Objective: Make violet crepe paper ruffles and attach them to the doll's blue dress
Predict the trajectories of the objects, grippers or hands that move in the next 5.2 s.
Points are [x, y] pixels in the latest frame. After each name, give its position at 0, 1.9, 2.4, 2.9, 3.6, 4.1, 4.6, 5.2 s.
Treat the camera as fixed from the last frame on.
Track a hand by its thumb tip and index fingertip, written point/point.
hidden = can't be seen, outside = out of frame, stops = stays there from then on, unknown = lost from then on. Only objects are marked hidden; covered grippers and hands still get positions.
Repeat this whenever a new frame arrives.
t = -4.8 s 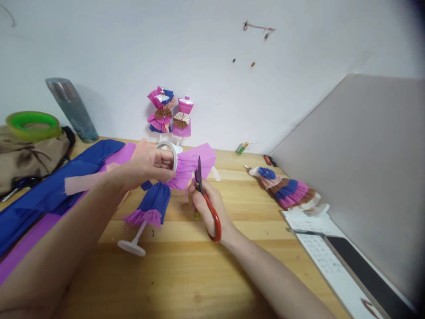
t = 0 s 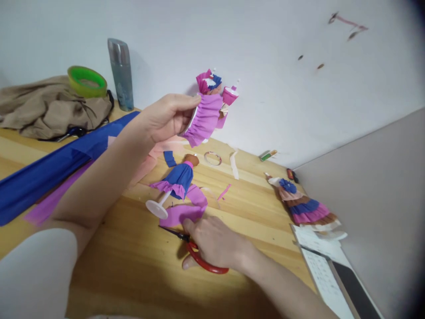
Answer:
red and yellow handled scissors: [193, 247] [225, 238] stops
white tape roll: [191, 120] [202, 136] [234, 171] [268, 173] [272, 170] [289, 168] [301, 170] [288, 172]
violet crepe paper ruffle: [205, 120] [218, 145] [238, 189] [260, 201] [259, 194] [279, 190] [291, 193] [284, 196]
left hand: [199, 100]/[217, 101] [218, 127]/[212, 132] [232, 148]/[235, 157] [230, 162]/[248, 169] [231, 162]/[229, 163] [199, 175]/[193, 184] unknown
right hand: [178, 269]/[187, 234] [251, 179]/[243, 176] [261, 167]/[246, 175] [305, 185]/[280, 187] [309, 185]/[282, 186] [330, 181]/[303, 181] [347, 182]/[313, 181] [333, 183]/[300, 181]

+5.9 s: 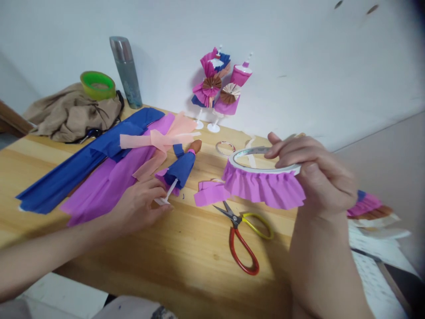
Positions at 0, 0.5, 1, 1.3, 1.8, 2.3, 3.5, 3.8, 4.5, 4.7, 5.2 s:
white tape roll: [264, 160] [254, 164] [239, 168] [231, 170] [221, 166] [211, 184] [224, 226] [222, 215] [224, 229] [228, 226] [220, 226]
violet crepe paper ruffle: [264, 188] [254, 191] [232, 195] [226, 197] [209, 187] [190, 199] [189, 228] [189, 226] [215, 259] [220, 253] [214, 256]
left hand: [169, 202]/[168, 203] [182, 203]/[186, 205] [208, 166]/[210, 163] [200, 174]/[196, 178] [190, 174]/[180, 178] [171, 187]/[164, 190] [163, 214]/[156, 218] [164, 211]/[153, 218] [173, 219]/[163, 221] [170, 221]/[165, 223] [171, 214]/[182, 209]
right hand: [301, 166]/[274, 169] [291, 169]/[267, 174] [271, 178]/[251, 182] [261, 179]/[242, 184] [246, 170]/[234, 174] [224, 188]/[216, 193] [230, 225]/[225, 233] [226, 215]/[225, 223] [252, 245]/[236, 242] [261, 235]/[243, 239] [246, 244]/[233, 236]

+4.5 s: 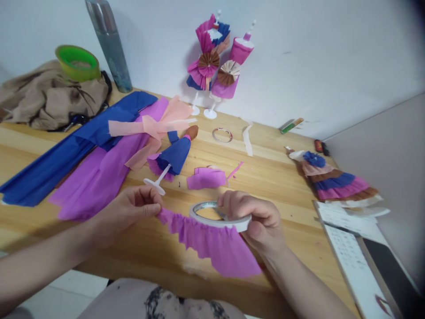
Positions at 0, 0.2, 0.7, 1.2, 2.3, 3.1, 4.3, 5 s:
red and yellow handled scissors: [235, 215] [235, 215] [235, 215] [235, 215] [242, 227] [267, 219] [286, 188] [275, 185]
white tape roll: [220, 215] [224, 212] [216, 213] [212, 212] [210, 183] [209, 185] [236, 175] [232, 178]
violet crepe paper ruffle: [211, 244] [216, 238] [210, 242] [211, 244] [221, 206] [217, 214] [218, 195] [219, 216]
left hand: [168, 208]/[158, 209] [165, 209]/[160, 212] [166, 202]/[177, 197] [205, 226]/[187, 235] [214, 198]/[195, 211] [213, 207]/[191, 208] [210, 188]/[207, 190] [207, 212]/[199, 216]
right hand: [248, 229]/[232, 227] [257, 220]/[239, 223] [242, 229]/[229, 221] [224, 226]/[216, 197] [253, 240]/[239, 214] [283, 228]/[247, 204] [261, 185]/[264, 177] [254, 179]/[257, 169]

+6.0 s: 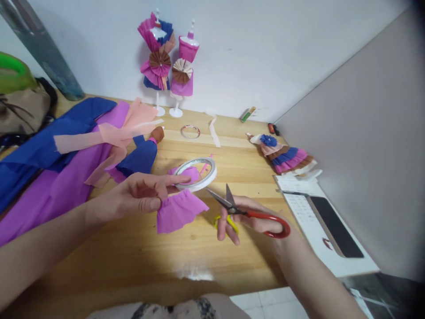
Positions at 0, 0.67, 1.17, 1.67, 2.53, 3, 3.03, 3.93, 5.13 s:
red and yellow handled scissors: [241, 215] [214, 213] [214, 213] [212, 212] [209, 213] [207, 211] [207, 211] [227, 222] [207, 247]
white tape roll: [195, 175] [199, 176] [200, 178] [200, 179] [199, 178] [194, 174] [194, 174] [185, 167] [207, 198]
left hand: [166, 204]/[161, 215] [174, 209]/[168, 222] [178, 211]/[173, 225] [175, 211]/[173, 226] [176, 209]/[169, 223] unknown
right hand: [253, 223]/[225, 220] [219, 217]/[195, 215] [218, 218]/[189, 213] [218, 222]/[188, 212] [212, 221]/[192, 218] [204, 216]/[189, 218] [204, 216]/[188, 217] [214, 229]/[209, 200] [225, 200]/[209, 203]

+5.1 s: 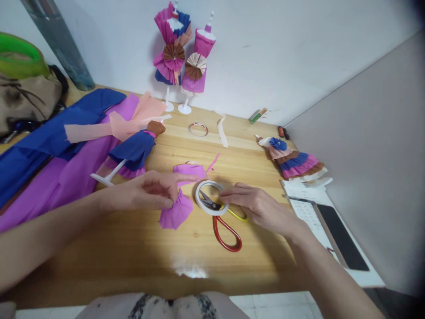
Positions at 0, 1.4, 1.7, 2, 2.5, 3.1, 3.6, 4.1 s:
violet crepe paper ruffle: hidden [182, 189] [181, 183] [178, 183] [179, 201] [194, 183] [205, 179] [202, 179]
doll mannequin in blue dress: [134, 151] [134, 151] [134, 151] [134, 151] [134, 151] [134, 157] [145, 160] [155, 162]
right hand: [231, 200]/[215, 203] [188, 194]/[188, 196] [190, 193]/[185, 202] [187, 198]/[178, 209] [193, 198]/[192, 208] [208, 186]/[209, 194] [218, 179]/[219, 186] [212, 176]/[215, 181]

